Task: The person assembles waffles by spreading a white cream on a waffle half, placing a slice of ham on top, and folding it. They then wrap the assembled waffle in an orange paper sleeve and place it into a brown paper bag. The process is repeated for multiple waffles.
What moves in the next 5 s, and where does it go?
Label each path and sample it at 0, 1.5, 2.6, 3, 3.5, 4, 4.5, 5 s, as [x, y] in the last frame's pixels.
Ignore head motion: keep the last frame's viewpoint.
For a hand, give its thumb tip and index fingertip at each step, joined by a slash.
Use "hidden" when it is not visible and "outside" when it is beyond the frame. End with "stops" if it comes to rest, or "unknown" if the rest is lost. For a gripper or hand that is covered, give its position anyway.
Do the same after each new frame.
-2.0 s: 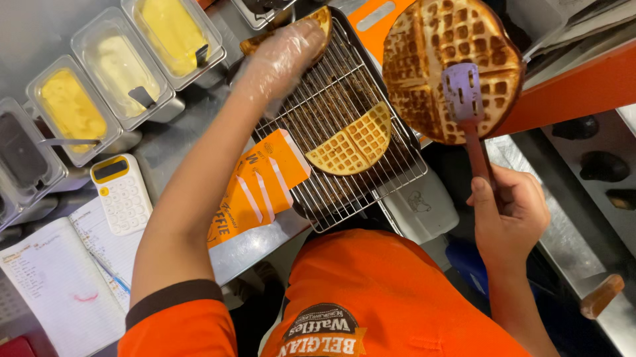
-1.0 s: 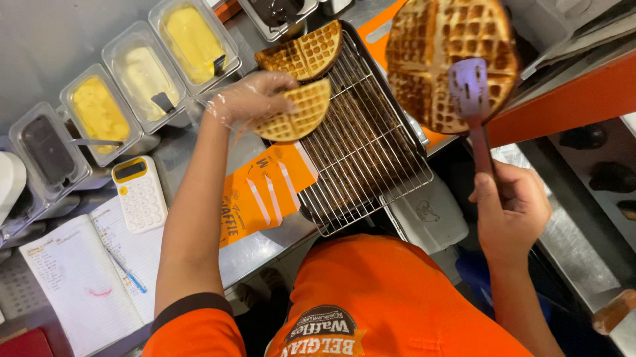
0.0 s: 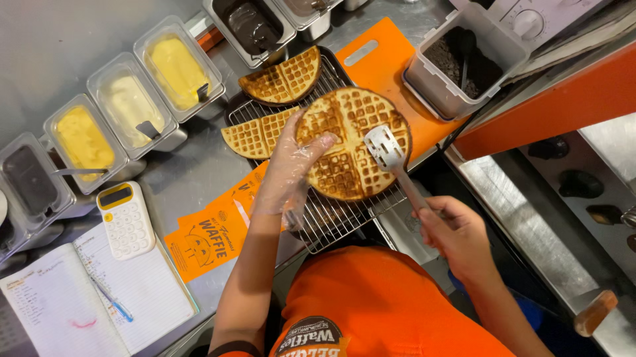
round waffle: [353, 144] [353, 161] [342, 157] [340, 159] [344, 160] [341, 160] [334, 162] [334, 162]
metal tongs: [405, 180] [407, 224] [452, 176] [446, 171] [454, 173] [445, 188] [439, 164] [425, 156]
left hand: [334, 140]/[316, 106] [376, 161]/[392, 128] [372, 168]/[376, 127] [374, 174]/[384, 134] [376, 187]/[395, 158] [363, 185]/[370, 145] [356, 176]/[369, 140] [358, 166]/[365, 132]
right hand: [426, 214]/[421, 213] [436, 245]/[432, 229] [479, 199]/[477, 184] [475, 192]/[470, 178] [481, 193]/[480, 180] [473, 205]/[471, 192] [473, 182]/[472, 171] [447, 175]/[447, 159]

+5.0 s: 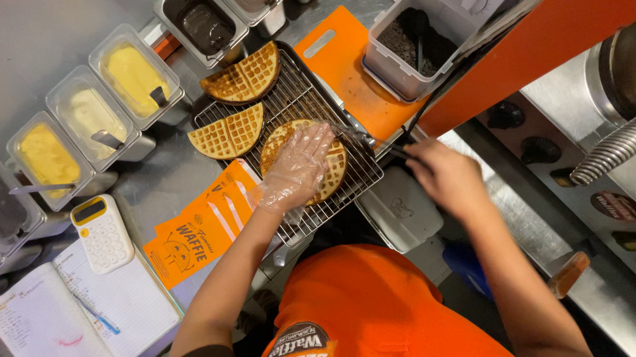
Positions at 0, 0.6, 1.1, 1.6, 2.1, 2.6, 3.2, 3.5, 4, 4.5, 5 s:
round waffle: [303, 162] [304, 167] [314, 172] [324, 160] [307, 165] [280, 201] [229, 221] [202, 232] [162, 244] [114, 242] [89, 242]
metal tongs: [388, 148] [386, 199] [368, 188] [362, 175] [328, 177] [359, 114] [278, 120] [212, 140] stops
metal spreading spatula: [109, 140] [109, 140] [109, 140] [109, 140] [109, 140] [109, 140] [109, 140] [109, 140] [109, 140] [109, 140] [68, 126]
clear plastic tub lid: [91, 115] [91, 115] [91, 115] [91, 115] [91, 115] [91, 115] [91, 115] [91, 115] [57, 136] outside outside
left hand: [327, 163]/[331, 130] [304, 144]/[298, 119] [318, 169]/[295, 133] [251, 140]/[269, 131] [277, 178]/[289, 165] [227, 208]/[260, 171] [190, 239]/[215, 204] [170, 256]/[192, 223] [129, 272]/[151, 238] [82, 265]/[96, 234] [75, 258]/[73, 238]
right hand: [410, 165]/[409, 149] [400, 221]/[403, 213] [380, 214]/[380, 204] [380, 199]/[373, 196] [349, 203]/[352, 193] [378, 141]/[385, 128] [280, 111]/[270, 90] [38, 137]/[32, 131] [24, 125]/outside [37, 179]/[40, 152] outside/[7, 115]

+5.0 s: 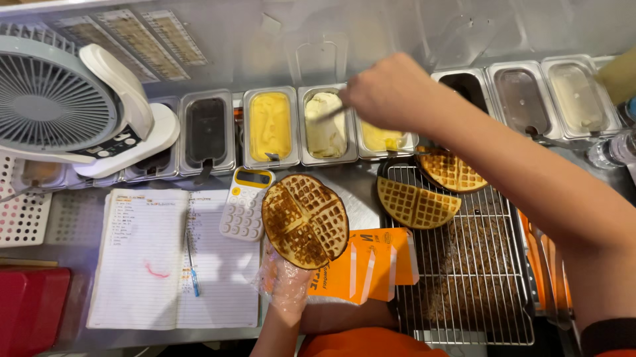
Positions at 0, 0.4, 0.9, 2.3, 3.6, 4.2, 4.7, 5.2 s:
round waffle: [305, 221] [307, 216] [303, 216] [479, 276] [459, 264] stops
metal spreading spatula: [333, 113] [337, 127] [351, 139] [499, 308] [492, 308] [509, 291] [509, 280] [510, 311]
left hand: [298, 231]/[293, 207] [298, 228]/[296, 204] [316, 234]/[293, 203] [523, 260]/[516, 240] [509, 257]/[520, 240] stops
right hand: [358, 101]/[356, 102] [364, 128]/[359, 123] [373, 135]/[371, 138] outside/[549, 344] outside/[555, 344] outside/[569, 325] [566, 349]/[564, 314] outside

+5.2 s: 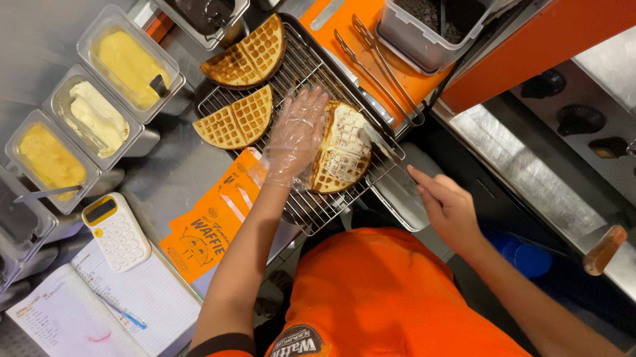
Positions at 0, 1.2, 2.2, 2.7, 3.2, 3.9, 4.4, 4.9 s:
metal spreading spatula: [389, 153] [381, 160] [64, 139] [74, 147] [61, 133] [356, 166] [367, 144] [371, 143]
left hand: [324, 118]/[325, 94] [321, 122]/[324, 96] [96, 181]/[101, 171] [94, 177]/[103, 169] [97, 180]/[102, 173] [307, 127]/[304, 95] [314, 130]/[318, 101] [316, 131]/[319, 102]
right hand: [419, 191]/[409, 170] [425, 194]/[404, 169] [92, 126]/[85, 122] [86, 129]/[88, 128] [66, 109]/[65, 116] [396, 186]/[376, 170] [396, 175]/[381, 156] [402, 177]/[387, 156]

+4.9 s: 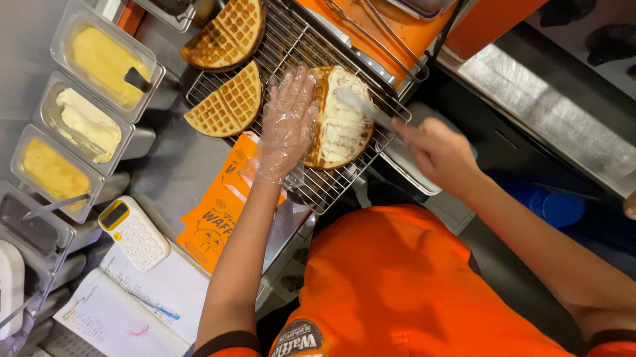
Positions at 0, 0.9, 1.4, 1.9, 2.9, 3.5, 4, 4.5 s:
metal spreading spatula: [375, 113] [377, 172] [361, 167] [355, 171] [402, 149] [373, 150] [383, 133] [405, 152]
right hand: [413, 146]/[394, 126] [422, 205]/[398, 177] [410, 200]/[384, 174] [396, 195]/[373, 174] [449, 178]/[427, 155] [426, 163]/[390, 148] [438, 148]/[405, 131] [453, 176]/[432, 155]

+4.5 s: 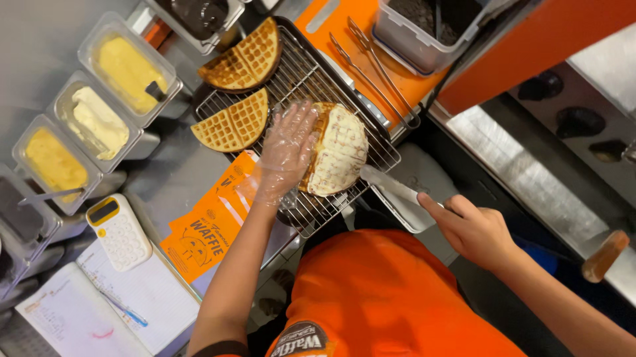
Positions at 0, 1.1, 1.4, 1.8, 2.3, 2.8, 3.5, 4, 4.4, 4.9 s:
metal tongs: [376, 72] [376, 72] [376, 72] [376, 72] [376, 72] [376, 72] [386, 64] [381, 89] outside outside
metal spreading spatula: [399, 189] [367, 145] [348, 196] [381, 175] [284, 181] hidden hidden hidden hidden hidden
left hand: [313, 135]/[315, 109] [308, 138]/[310, 109] [304, 137]/[306, 110] [306, 141]/[308, 113] [307, 146]/[307, 115] [312, 149]/[306, 116] [318, 135]/[318, 94] [346, 164]/[348, 137] [464, 152]/[461, 147] [544, 83]/[527, 68]
right hand: [441, 217]/[424, 195] [407, 170]/[385, 151] [390, 215]/[367, 200] [422, 205]/[403, 188] [328, 198]/[301, 183] [68, 155]/[70, 151] [393, 95]/[400, 78] [438, 154]/[449, 130] outside outside

